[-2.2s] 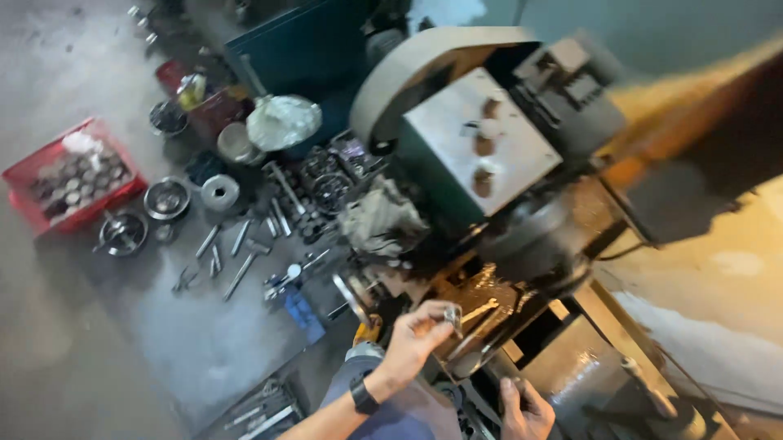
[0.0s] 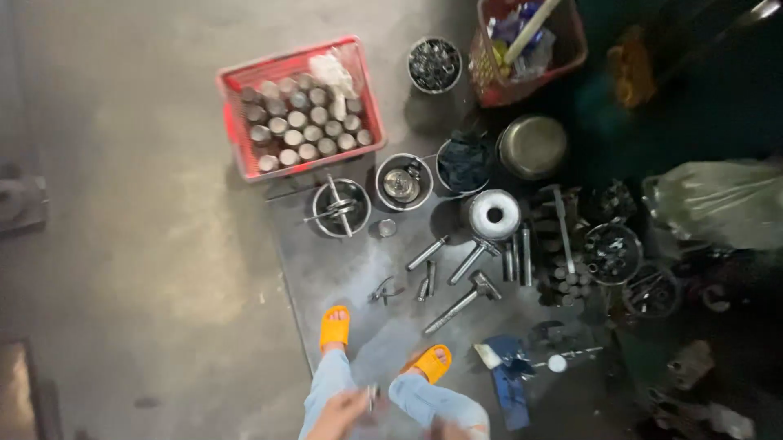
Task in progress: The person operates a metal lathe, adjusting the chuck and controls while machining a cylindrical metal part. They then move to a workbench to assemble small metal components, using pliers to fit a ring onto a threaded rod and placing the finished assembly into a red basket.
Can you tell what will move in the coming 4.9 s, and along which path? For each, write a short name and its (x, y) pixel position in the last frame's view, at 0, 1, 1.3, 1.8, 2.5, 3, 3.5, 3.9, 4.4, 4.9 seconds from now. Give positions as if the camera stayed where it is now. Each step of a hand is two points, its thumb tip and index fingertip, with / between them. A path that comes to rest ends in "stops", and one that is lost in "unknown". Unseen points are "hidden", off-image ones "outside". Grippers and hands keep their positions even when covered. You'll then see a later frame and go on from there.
small needle roller bearing cage: hidden (355, 276) (365, 269) (381, 264) (362, 269) (378, 251) (388, 256) stops
small glass jar: (385, 230) (385, 230) (381, 267) (385, 285) (377, 261) stops
round dark jar lid: (387, 227) (387, 227) (387, 266) (394, 283) (395, 258) stops
metal pliers: (384, 292) (384, 292) (384, 292) (384, 292) (390, 306) (409, 281) (395, 284) (397, 284) stops

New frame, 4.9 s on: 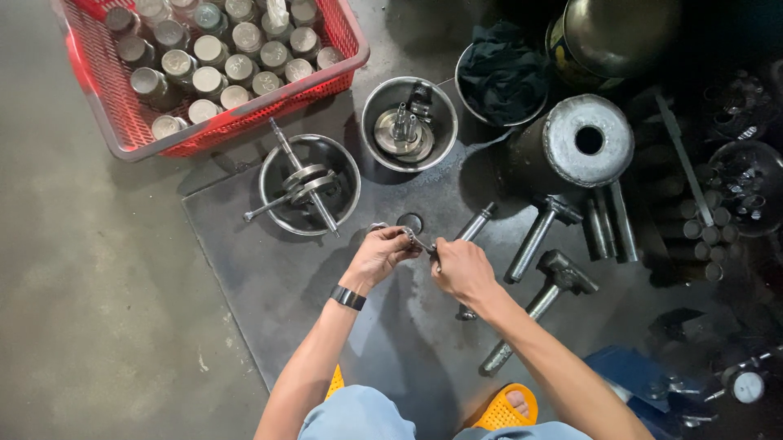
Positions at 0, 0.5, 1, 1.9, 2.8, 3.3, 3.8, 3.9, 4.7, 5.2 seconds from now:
right hand: (437, 261)/(442, 258) (432, 263)/(436, 260) (432, 261)/(436, 258) (432, 260)/(426, 251) (433, 259)/(436, 256) stops

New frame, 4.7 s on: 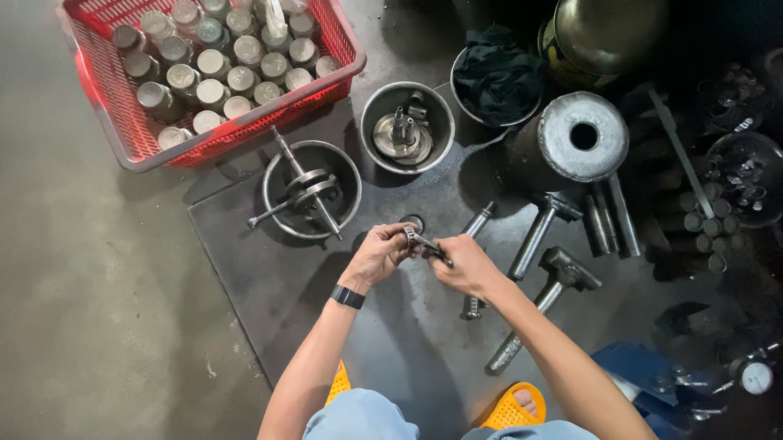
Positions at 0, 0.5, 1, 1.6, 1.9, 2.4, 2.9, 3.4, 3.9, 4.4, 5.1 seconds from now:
small needle roller bearing cage: (410, 235) (403, 229) (406, 231) (403, 228) (409, 230) (405, 227) (400, 225) (385, 229) (398, 223) stops
left hand: (403, 236)/(415, 227) (399, 233)/(406, 224) (400, 228)/(409, 222) (398, 232)/(406, 222) (403, 228)/(410, 224) (399, 231)/(409, 220) (394, 224)/(403, 216) (388, 230)/(392, 225) (387, 219)/(399, 211) (394, 225)/(408, 220) (394, 227)/(406, 217)
right hand: (434, 259)/(433, 256) (429, 255)/(433, 252) (430, 254)/(430, 253) (429, 256)/(435, 253) (436, 254)/(439, 253) (429, 253)/(431, 251) (436, 248)/(436, 237) (441, 244)/(437, 232) (425, 249)/(424, 244) stops

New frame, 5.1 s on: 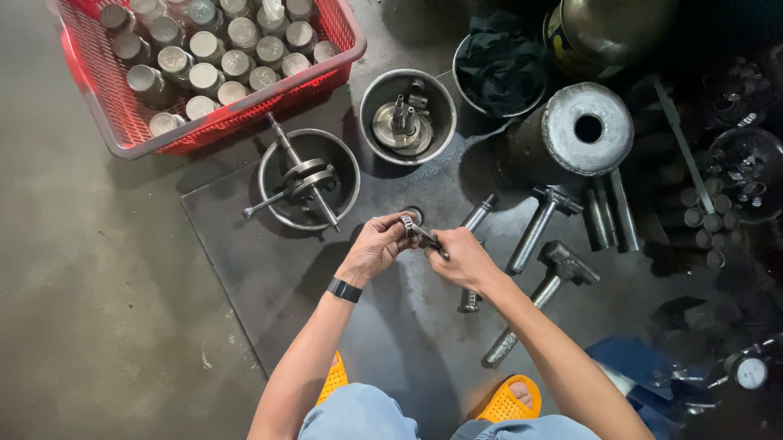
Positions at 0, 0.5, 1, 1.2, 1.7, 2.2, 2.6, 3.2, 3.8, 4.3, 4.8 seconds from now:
right hand: (431, 250)/(430, 247) (431, 248)/(422, 234) (435, 250)/(438, 248) (432, 248)/(435, 243) (440, 250)/(442, 247) (432, 251)/(433, 250) (434, 249)/(434, 243) (441, 248)/(444, 246) (438, 249)/(440, 249) (431, 248)/(430, 245) (441, 244)/(442, 230)

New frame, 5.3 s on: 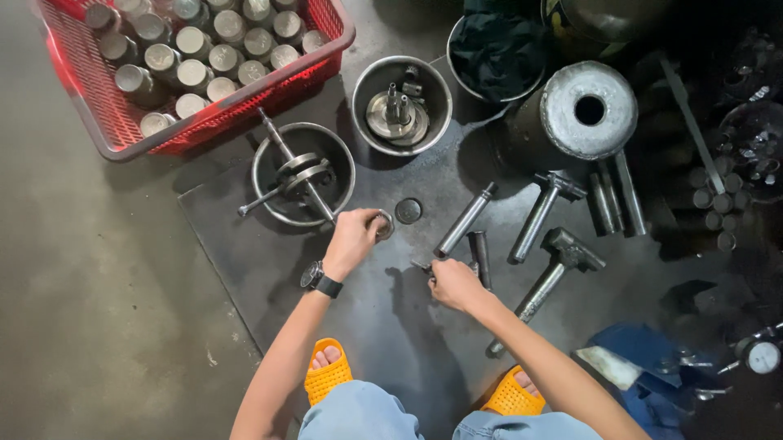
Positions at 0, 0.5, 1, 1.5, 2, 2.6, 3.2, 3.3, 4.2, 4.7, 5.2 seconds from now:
small needle roller bearing cage: (379, 221) (381, 221) (419, 217) (561, 116) (552, 134) stops
small glass jar: (382, 225) (382, 225) (382, 225) (382, 225) (382, 225) (386, 228) (391, 233) (389, 228) (394, 227) (405, 228) (406, 227)
round dark jar lid: (409, 210) (409, 210) (409, 210) (409, 210) (409, 210) (395, 221) (404, 225) (402, 219) (402, 222) (411, 224) (411, 222)
metal pliers: (432, 271) (417, 271) stops
left hand: (384, 222)/(384, 220) (381, 237)/(382, 234) (399, 211)/(410, 210) (386, 223)/(394, 219) (392, 244)/(358, 204) (404, 248)/(388, 204) (411, 247)/(393, 206) (411, 249)/(394, 205) (412, 250)/(398, 204) (417, 254)/(406, 204) (415, 250)/(404, 203)
right hand: (432, 281)/(441, 276) (428, 278)/(425, 262) (414, 231)/(420, 197) (540, 124)/(574, 90) (416, 231)/(418, 198) (405, 242)/(399, 204) (405, 228)/(433, 218) (405, 231)/(427, 212) (404, 242)/(406, 205) (411, 244)/(416, 204) (415, 245)/(421, 202)

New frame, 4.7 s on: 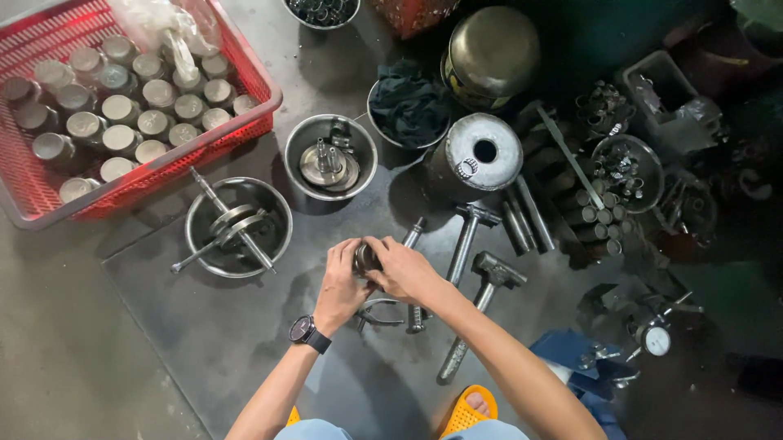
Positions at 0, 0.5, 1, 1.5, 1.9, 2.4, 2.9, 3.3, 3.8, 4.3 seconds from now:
small glass jar: (363, 262) (363, 260) (365, 256) (340, 249) (269, 194) (85, 94) (113, 99) stops
round dark jar lid: (367, 257) (367, 255) (371, 250) (346, 243) (271, 188) (90, 91) (108, 92) stops
small jar with grey lid: (53, 149) (53, 149) (53, 149) (53, 149) (53, 149) (53, 149) (53, 149) (16, 16) outside (335, 215)
left hand: (375, 285)/(360, 239) (373, 281)/(358, 238) (374, 279)/(358, 235) (364, 262)/(333, 222) (303, 209)/(256, 163) (122, 98)/(70, 77) (98, 63)/(68, 40) (105, 84)/(102, 67) (89, 72)/(24, 26) (357, 236)/(332, 202)
right hand: (369, 276)/(368, 238) (371, 277)/(372, 236) (376, 272)/(377, 231) (364, 258)/(366, 211) (260, 193)/(258, 149) (210, 137)/(199, 108) (195, 145)/(193, 101) (190, 144)/(187, 98) (205, 145)/(199, 104) (333, 207)/(353, 209)

